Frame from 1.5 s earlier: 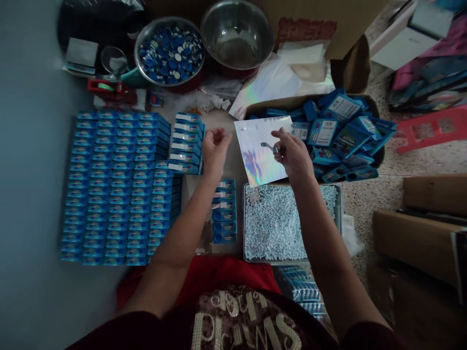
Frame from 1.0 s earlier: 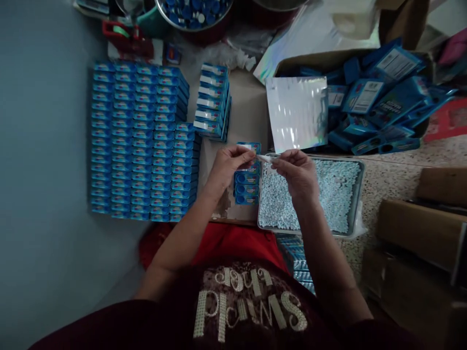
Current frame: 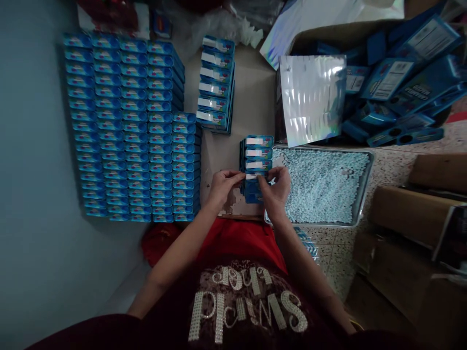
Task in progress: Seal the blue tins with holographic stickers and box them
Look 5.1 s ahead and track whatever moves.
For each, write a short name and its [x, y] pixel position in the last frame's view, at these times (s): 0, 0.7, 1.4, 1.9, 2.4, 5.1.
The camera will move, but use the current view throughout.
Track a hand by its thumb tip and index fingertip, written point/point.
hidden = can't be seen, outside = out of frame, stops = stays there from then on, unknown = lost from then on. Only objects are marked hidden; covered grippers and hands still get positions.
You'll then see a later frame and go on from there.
holographic sticker sheet: [312, 98] [312, 98] [306, 108] [305, 106] [330, 93] [303, 126]
holographic sticker strip: hidden hidden hidden hidden [333, 118] [252, 206]
left hand: [247, 175]/[241, 177] [248, 137]/[240, 134] [304, 68]/[309, 68] [302, 67]/[305, 71] [327, 68]/[318, 66] [250, 209]/[246, 212]
right hand: [260, 176]/[269, 176] [257, 180]/[263, 172] [317, 65]/[311, 55] [316, 82]/[309, 78] [339, 125]/[336, 133] [258, 196]/[268, 194]

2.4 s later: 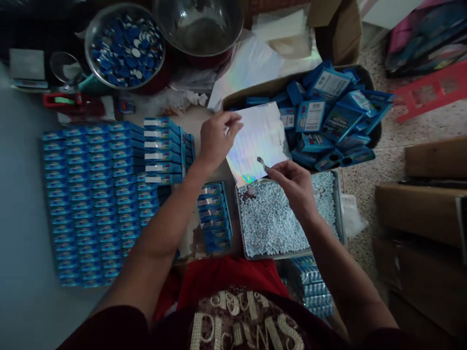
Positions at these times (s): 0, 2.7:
holographic sticker sheet: [255, 143] [226, 182]
holographic sticker strip: [263, 163] [210, 257]
left hand: [246, 125]/[243, 122] [207, 262]/[207, 263]
right hand: [268, 170]/[271, 174] [211, 247]/[227, 240]

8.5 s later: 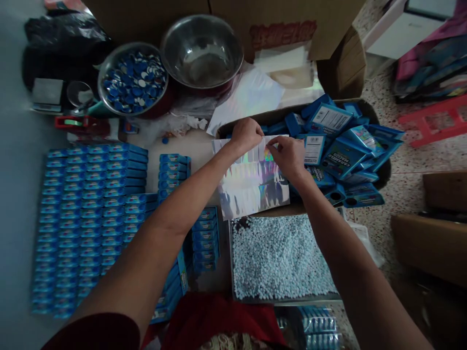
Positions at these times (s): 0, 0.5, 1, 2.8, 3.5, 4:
holographic sticker strip: hidden [264, 154] [236, 160] hidden [169, 158] [169, 158]
holographic sticker strip: hidden [283, 183] [258, 185] hidden [162, 174] [172, 164]
left hand: [259, 138]/[265, 137] [257, 132]/[255, 136] [226, 154]/[225, 156] unknown
right hand: [270, 145]/[268, 145] [275, 155]/[280, 158] [247, 158]/[250, 162] unknown

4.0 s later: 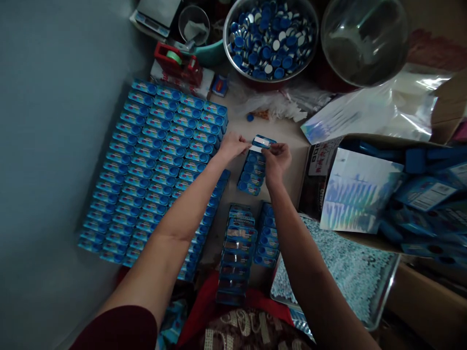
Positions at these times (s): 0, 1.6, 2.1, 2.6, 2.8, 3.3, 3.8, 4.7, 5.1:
holographic sticker sheet: [359, 192] [359, 192] [345, 193] [343, 194] [336, 191] [342, 189] [361, 193] [365, 189] [365, 189]
holographic sticker strip: hidden hidden hidden hidden hidden [421, 197] [449, 236] [334, 189] [288, 176]
holographic sticker strip: hidden hidden hidden hidden hidden hidden [429, 247] [335, 215] [296, 201]
right hand: [264, 149]/[272, 146] [268, 151]/[274, 153] [384, 189]/[385, 183] [418, 185]/[420, 166] [395, 179]/[402, 158] [418, 195]/[413, 190] [445, 235]/[431, 231] [337, 196]/[338, 195] [296, 185]/[295, 185]

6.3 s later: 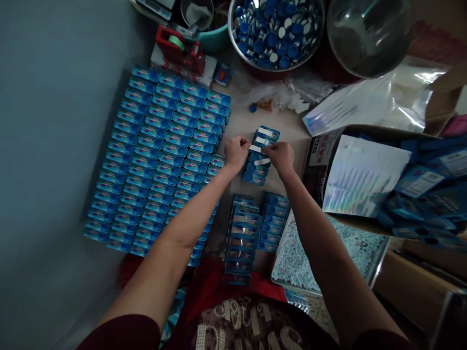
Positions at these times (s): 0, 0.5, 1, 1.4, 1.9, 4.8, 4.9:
holographic sticker sheet: [363, 177] [363, 177] [363, 177] [363, 177] [363, 177] [354, 184] [353, 183]
holographic sticker strip: [256, 149] [259, 150] [280, 133] stops
holographic sticker strip: [262, 161] [267, 161] [268, 163] [260, 172] [255, 159] [276, 142] [276, 142]
left hand: [248, 145]/[249, 145] [249, 147]/[247, 134] [264, 153]/[262, 164] [257, 166]/[252, 171] [249, 154]/[245, 155] [324, 169]/[330, 166] [320, 167]/[326, 163]
right hand: [263, 149]/[266, 153] [263, 149]/[274, 154] [267, 143]/[279, 154] [261, 172]/[271, 165] [262, 159]/[269, 154] [361, 176]/[393, 163] [371, 176]/[391, 167]

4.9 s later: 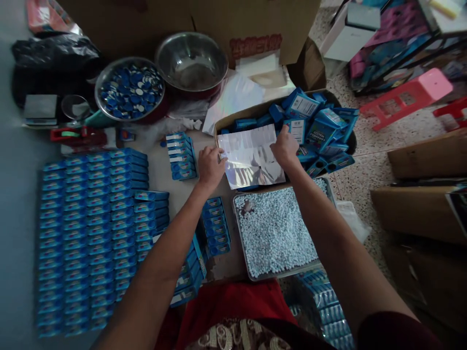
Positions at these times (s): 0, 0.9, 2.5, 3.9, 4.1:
holographic sticker sheet: [251, 157] [268, 150] [272, 174] [252, 173] [252, 174]
left hand: [224, 159]/[225, 154] [233, 147]/[220, 141] [256, 160]/[253, 158] unknown
right hand: [272, 143]/[282, 129] [302, 132]/[319, 114] [268, 157]/[274, 163] [229, 173]/[221, 162] [228, 169]/[224, 164]

